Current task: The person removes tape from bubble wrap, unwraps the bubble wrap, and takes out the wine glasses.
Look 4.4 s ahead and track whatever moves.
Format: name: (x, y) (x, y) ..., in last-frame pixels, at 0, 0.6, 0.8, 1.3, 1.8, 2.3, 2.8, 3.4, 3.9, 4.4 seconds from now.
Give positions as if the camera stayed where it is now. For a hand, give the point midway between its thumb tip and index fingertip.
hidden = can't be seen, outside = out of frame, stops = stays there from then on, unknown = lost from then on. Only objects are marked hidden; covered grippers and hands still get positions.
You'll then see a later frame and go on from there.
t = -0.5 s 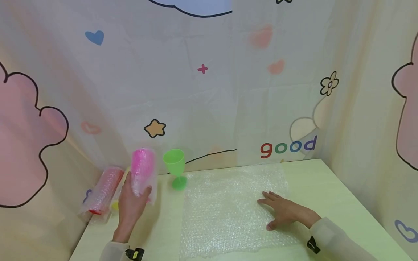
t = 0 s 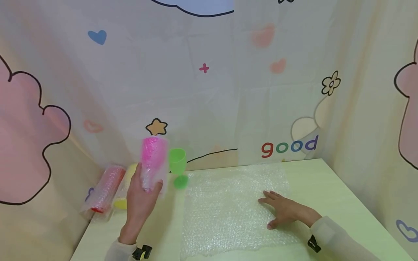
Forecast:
pink plastic wine glass: (153, 162) (198, 170) (206, 176) (217, 189) (221, 194) (222, 197) (225, 198) (229, 201) stops
clear bubble wrap sheet: (154, 166) (199, 175) (207, 179) (217, 192) (222, 197) (223, 200) (225, 202) (230, 206) (232, 207) (233, 208)
left hand: (157, 168) (196, 174) (203, 178) (213, 186) (217, 190) (217, 191) (219, 191) (228, 197) (230, 198) (233, 198)

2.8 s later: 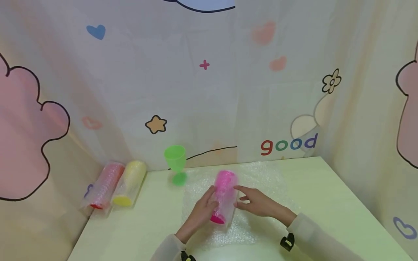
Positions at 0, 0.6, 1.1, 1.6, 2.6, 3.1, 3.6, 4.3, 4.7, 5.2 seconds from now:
pink plastic wine glass: (224, 196) (228, 198) (229, 199) (230, 199) (231, 199) (231, 200) (231, 200) (229, 199) (232, 203) (232, 203)
clear bubble wrap sheet: (225, 199) (229, 203) (231, 204) (232, 205) (234, 205) (234, 205) (234, 206) (233, 205) (235, 209) (238, 207)
left hand: (219, 188) (228, 194) (230, 196) (232, 196) (234, 196) (234, 196) (235, 196) (229, 195) (231, 197) (239, 192)
right hand: (234, 192) (234, 192) (234, 193) (236, 193) (238, 195) (239, 195) (237, 193) (237, 185) (237, 188) (236, 176)

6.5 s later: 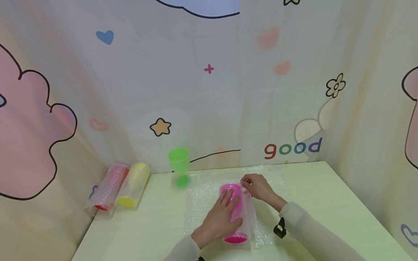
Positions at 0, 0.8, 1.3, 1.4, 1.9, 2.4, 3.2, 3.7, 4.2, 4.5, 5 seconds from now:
pink plastic wine glass: (234, 211) (232, 211) (230, 212) (229, 212) (226, 212) (222, 212) (216, 212) (217, 212) (215, 211) (211, 212) (206, 211)
clear bubble wrap sheet: (242, 213) (243, 213) (243, 214) (243, 214) (242, 215) (240, 214) (237, 213) (234, 213) (232, 213) (229, 213) (225, 213)
left hand: (240, 201) (241, 200) (241, 203) (240, 203) (234, 203) (239, 203) (227, 203) (231, 200) (229, 203) (222, 203) (211, 198)
right hand: (241, 180) (240, 179) (241, 180) (242, 180) (249, 180) (242, 179) (251, 177) (237, 203) (237, 207) (239, 208) unknown

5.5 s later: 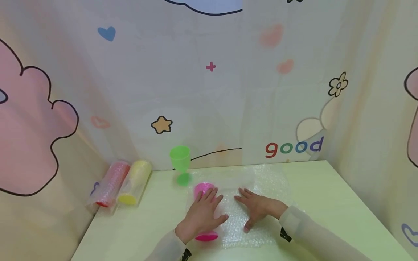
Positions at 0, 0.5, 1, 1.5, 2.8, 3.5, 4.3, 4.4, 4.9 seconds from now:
pink plastic wine glass: (206, 210) (201, 210) (199, 210) (200, 209) (191, 209) (183, 210) stops
clear bubble wrap sheet: (226, 211) (224, 211) (222, 212) (222, 211) (216, 212) (213, 212) stops
left hand: (226, 200) (216, 200) (208, 199) (203, 198) (184, 205) (180, 211) (182, 215) (182, 218) (188, 220)

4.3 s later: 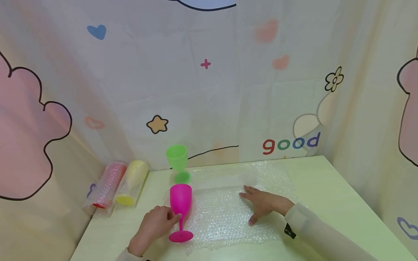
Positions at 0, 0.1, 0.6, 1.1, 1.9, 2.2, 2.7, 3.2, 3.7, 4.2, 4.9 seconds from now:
pink plastic wine glass: (181, 210) (181, 210) (182, 209) (180, 210) (160, 188) (154, 179) (151, 168) (152, 164) (150, 164) (152, 165) (147, 161)
left hand: (180, 215) (180, 217) (186, 220) (184, 222) (172, 201) (168, 193) (165, 179) (165, 174) (164, 172) (165, 172) (161, 168)

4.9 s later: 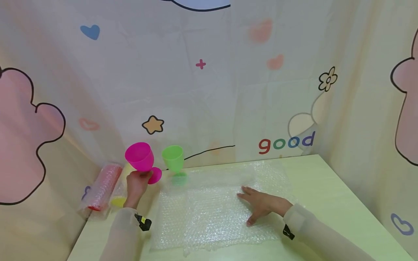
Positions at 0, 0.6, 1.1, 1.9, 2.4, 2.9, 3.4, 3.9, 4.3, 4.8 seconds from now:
pink plastic wine glass: (143, 162) (150, 166) (154, 170) stops
left hand: (158, 169) (163, 173) (164, 180) (162, 179) (150, 176) (138, 179) (138, 183) (140, 182) (137, 183) (133, 182)

